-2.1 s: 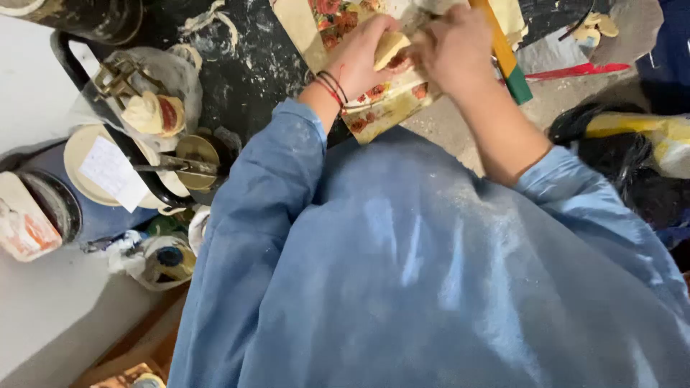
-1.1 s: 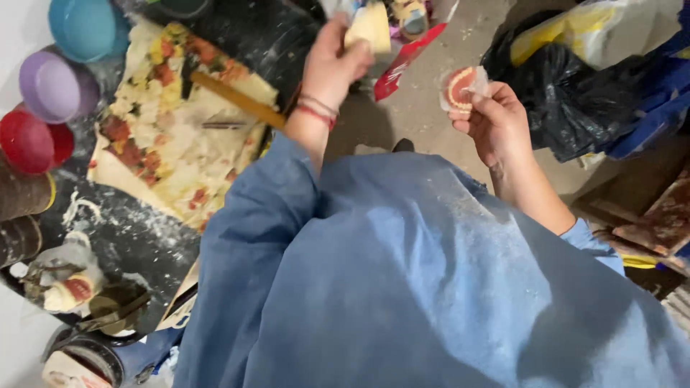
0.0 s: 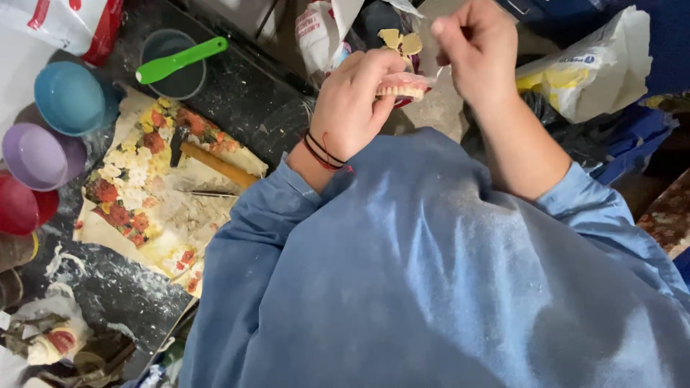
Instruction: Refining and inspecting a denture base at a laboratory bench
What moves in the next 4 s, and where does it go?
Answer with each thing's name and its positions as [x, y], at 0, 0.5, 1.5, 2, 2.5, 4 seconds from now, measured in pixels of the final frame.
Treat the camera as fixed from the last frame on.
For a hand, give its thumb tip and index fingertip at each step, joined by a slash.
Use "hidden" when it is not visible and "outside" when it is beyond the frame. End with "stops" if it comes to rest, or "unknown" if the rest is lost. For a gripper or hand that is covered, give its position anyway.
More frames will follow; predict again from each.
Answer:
pink denture: [401, 86] [430, 63] [454, 41] [461, 60] [461, 59] [447, 30]
clear plastic film: [433, 71] hidden hidden [434, 40] hidden hidden
left hand: [384, 89]/[397, 68] [429, 69]/[434, 8] [453, 42]/outside [465, 48]/[428, 53] [458, 53]/[428, 61] [443, 35]/[430, 21]
right hand: [434, 16]/[452, 42] [424, 20]/[450, 59] [460, 12]/[462, 42] [448, 31]/[463, 49] [464, 6]/[480, 36] outside/[453, 2]

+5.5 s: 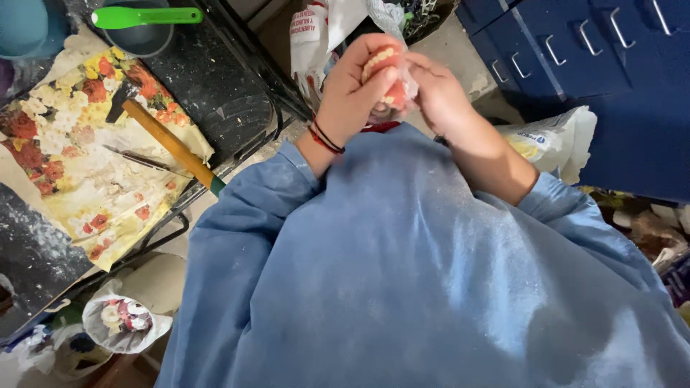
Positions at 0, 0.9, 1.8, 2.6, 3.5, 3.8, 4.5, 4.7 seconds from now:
pink denture: [386, 78] [368, 80] [284, 225] outside outside outside outside outside
clear plastic film: [409, 84] [393, 89] [335, 210] hidden hidden hidden hidden hidden
left hand: [391, 70]/[397, 49] [360, 79]/[377, 48] [318, 224]/[314, 163] outside outside outside outside outside
right hand: [406, 64]/[388, 61] [405, 87]/[406, 59] [315, 198]/[315, 160] outside outside outside outside outside

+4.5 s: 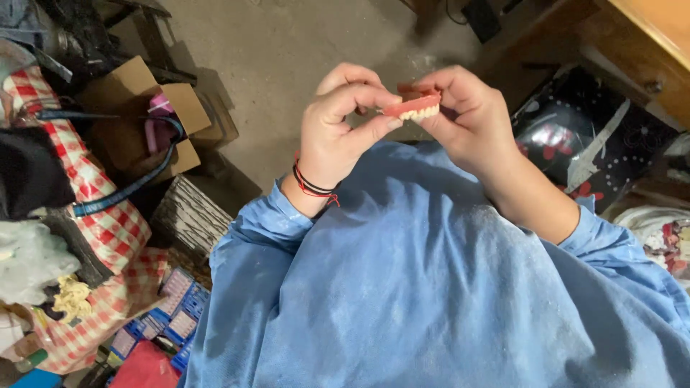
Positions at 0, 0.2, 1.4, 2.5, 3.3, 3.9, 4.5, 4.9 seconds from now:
pink denture: [413, 105] [390, 16] outside hidden outside hidden hidden hidden
left hand: [401, 114]/[397, 103] [374, 23]/[383, 0] outside outside outside [592, 95]/[629, 70] outside outside
right hand: [411, 108]/[414, 90] [397, 52]/[398, 36] [480, 190]/[473, 203] outside outside [579, 323]/[582, 311] outside outside

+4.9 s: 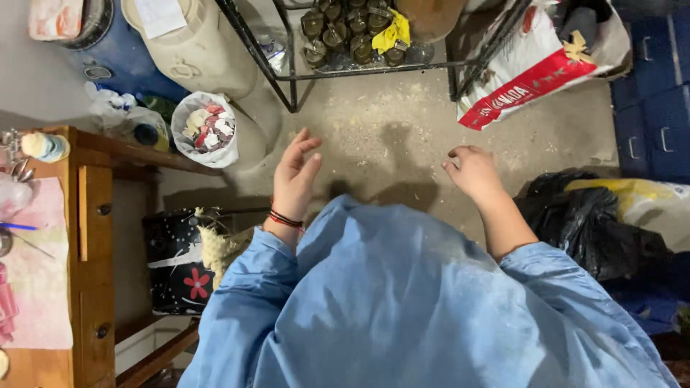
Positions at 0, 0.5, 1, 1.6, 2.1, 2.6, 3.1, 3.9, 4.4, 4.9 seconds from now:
left hand: [318, 157]/[319, 144] outside outside outside outside outside outside outside outside outside
right hand: [444, 163]/[450, 157] outside outside outside outside outside outside outside outside outside

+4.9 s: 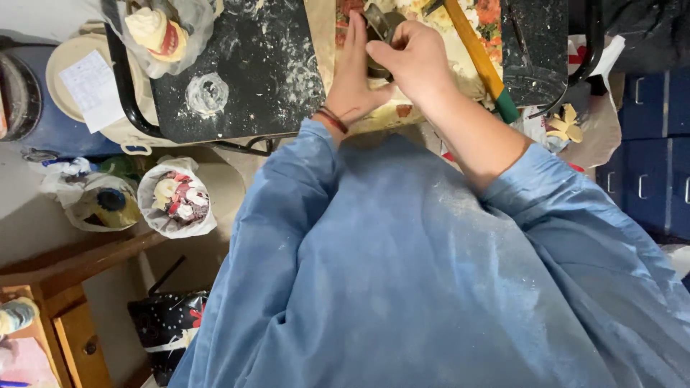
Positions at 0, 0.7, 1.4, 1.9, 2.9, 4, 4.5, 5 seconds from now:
hammer with yellow and green handle: [474, 52] [474, 52] [474, 52] [474, 52] [474, 52] [474, 52] [474, 52] [476, 35]
metal screw clamp: [379, 27] [385, 47] [392, 34] [395, 33] [393, 37] [239, 26] [249, 31] [249, 31]
brass flask half with yellow plaster: [386, 43] [396, 53] [396, 45] [408, 44] [407, 44] [418, 94] [381, 98] [391, 46]
left hand: [387, 84]/[356, 10] [412, 63]/[396, 21] [404, 54]/[390, 12] [405, 55]/[393, 13] [406, 56]/[396, 22] [253, 35]/[235, 18] [375, 83]/[386, 74] [404, 79]/[388, 16]
right hand: [371, 45]/[397, 55] [360, 18]/[373, 38] [385, 11]/[413, 8] [383, 22]/[406, 30] [439, 31]/[391, 8] [429, 105]/[427, 91] [401, 88]/[390, 98] [489, 84]/[505, 57]

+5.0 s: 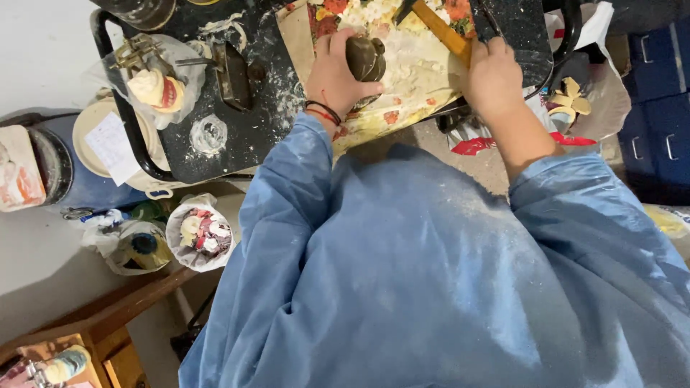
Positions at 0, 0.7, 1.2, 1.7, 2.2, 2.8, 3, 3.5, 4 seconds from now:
hammer with yellow and green handle: [444, 32] [483, 56] [486, 58] [497, 47] [466, 49] [450, 72] [515, 58] [436, 52] [449, 44]
brass flask half with yellow plaster: [364, 59] [390, 42] [410, 38] [408, 10] [379, 58] [372, 37] [380, 33] [383, 31] [366, 22]
left hand: [381, 87]/[354, 33] [405, 62]/[381, 3] [427, 62]/outside [431, 29]/outside [309, 17]/[308, 18] [352, 19]/outside [342, 8]/outside [348, 8]/outside [329, 9]/outside
right hand: [467, 75]/[477, 47] [483, 96]/[468, 110] [486, 97]/[481, 118] [512, 99]/[505, 120] [472, 72]/[471, 72] [463, 107]/[453, 113] [509, 90]/[473, 98] [463, 100]/[443, 120] [460, 88]/[441, 110]

